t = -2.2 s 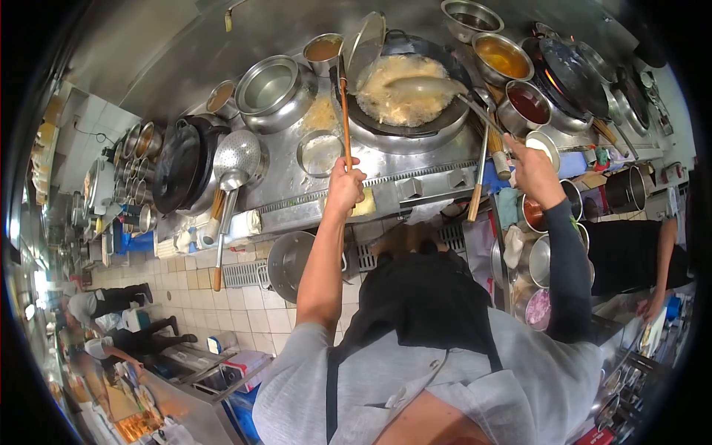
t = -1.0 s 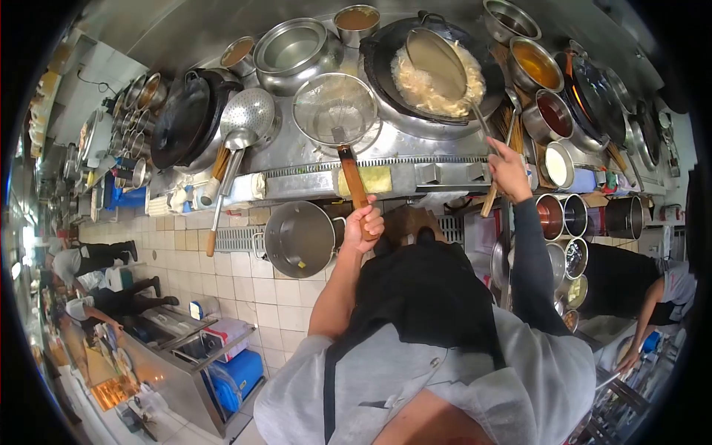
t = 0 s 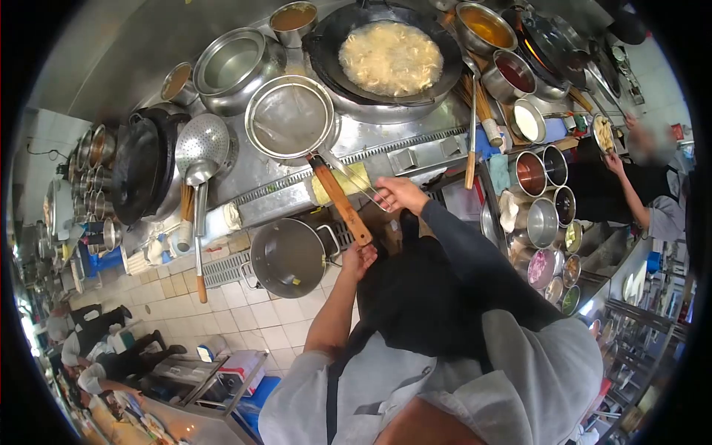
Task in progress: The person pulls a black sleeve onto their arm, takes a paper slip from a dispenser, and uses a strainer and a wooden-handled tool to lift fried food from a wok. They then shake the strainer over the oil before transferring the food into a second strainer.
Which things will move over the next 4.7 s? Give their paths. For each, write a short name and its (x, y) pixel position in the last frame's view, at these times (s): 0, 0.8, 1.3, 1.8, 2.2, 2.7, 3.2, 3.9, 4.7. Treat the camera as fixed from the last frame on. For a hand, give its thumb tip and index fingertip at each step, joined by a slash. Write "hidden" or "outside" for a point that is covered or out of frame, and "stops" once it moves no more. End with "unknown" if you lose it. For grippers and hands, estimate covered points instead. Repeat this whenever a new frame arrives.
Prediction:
long white cloth strip: hidden (430, 190) (448, 225) (457, 242) (460, 245) stops
left hand: (359, 240)/(366, 239) (439, 212)/(434, 216) (436, 261)/(432, 258) (439, 277)/(437, 281) stops
right hand: (381, 179)/(376, 187) (475, 297)/(475, 296) (437, 251)/(425, 256) (449, 256)/(443, 255) (450, 259)/(443, 259) (453, 269)/(449, 275) (458, 268)/(454, 274) stops

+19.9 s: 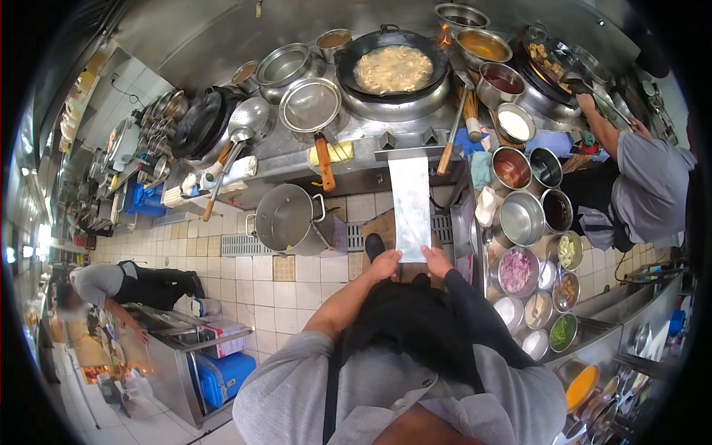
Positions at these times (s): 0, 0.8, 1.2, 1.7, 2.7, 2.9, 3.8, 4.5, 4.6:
metal-handled fine mesh skimmer: (310, 106) (310, 106) (310, 106) (310, 106) (310, 106) (309, 105) (372, 34) (406, 61) (402, 60)
long white cloth strip: (411, 209) (410, 209) (411, 209) (412, 209) (396, 168) (396, 168) hidden hidden hidden
left hand: (401, 252)/(397, 263) (401, 252)/(399, 262) (403, 253)/(400, 262) (403, 254)/(399, 264) (325, 210)/(330, 219) (312, 180)/(324, 184) (321, 157)/(322, 153) (330, 160)/(331, 155) (329, 158)/(330, 155)
right hand: (423, 246)/(423, 256) (425, 246)/(425, 255) (426, 246)/(426, 256) (424, 247)/(425, 255) (406, 211)/(411, 214) (355, 164)/(356, 173) (400, 87)/(397, 82) (418, 89)/(416, 87) (416, 86)/(415, 84)

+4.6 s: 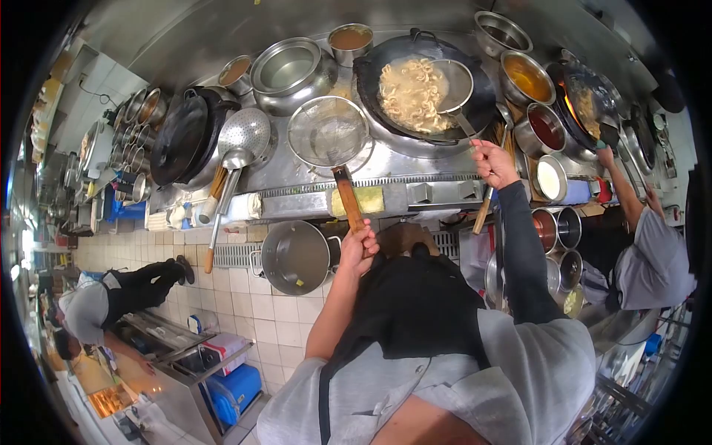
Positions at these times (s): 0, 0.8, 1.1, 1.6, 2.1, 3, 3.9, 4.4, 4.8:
metal-handled fine mesh skimmer: (448, 90) (422, 67) (448, 65) (479, 71) (479, 91) (454, 96) (459, 79) (454, 93) (454, 92)
left hand: (368, 228)/(367, 221) (364, 230)/(362, 224) (363, 231)/(361, 225) (363, 231)/(363, 225) (365, 230)/(364, 224) (365, 230)/(364, 225) (361, 232)/(366, 230) (344, 253)/(350, 254) (344, 282)/(345, 283)
right hand: (478, 148)/(474, 143) (484, 157)/(481, 144) (492, 159)/(489, 149) (509, 159)/(509, 146) (501, 171)/(499, 162) (494, 163)/(489, 157) (493, 158)/(490, 149) (490, 154)/(485, 151) (526, 170)/(522, 177)

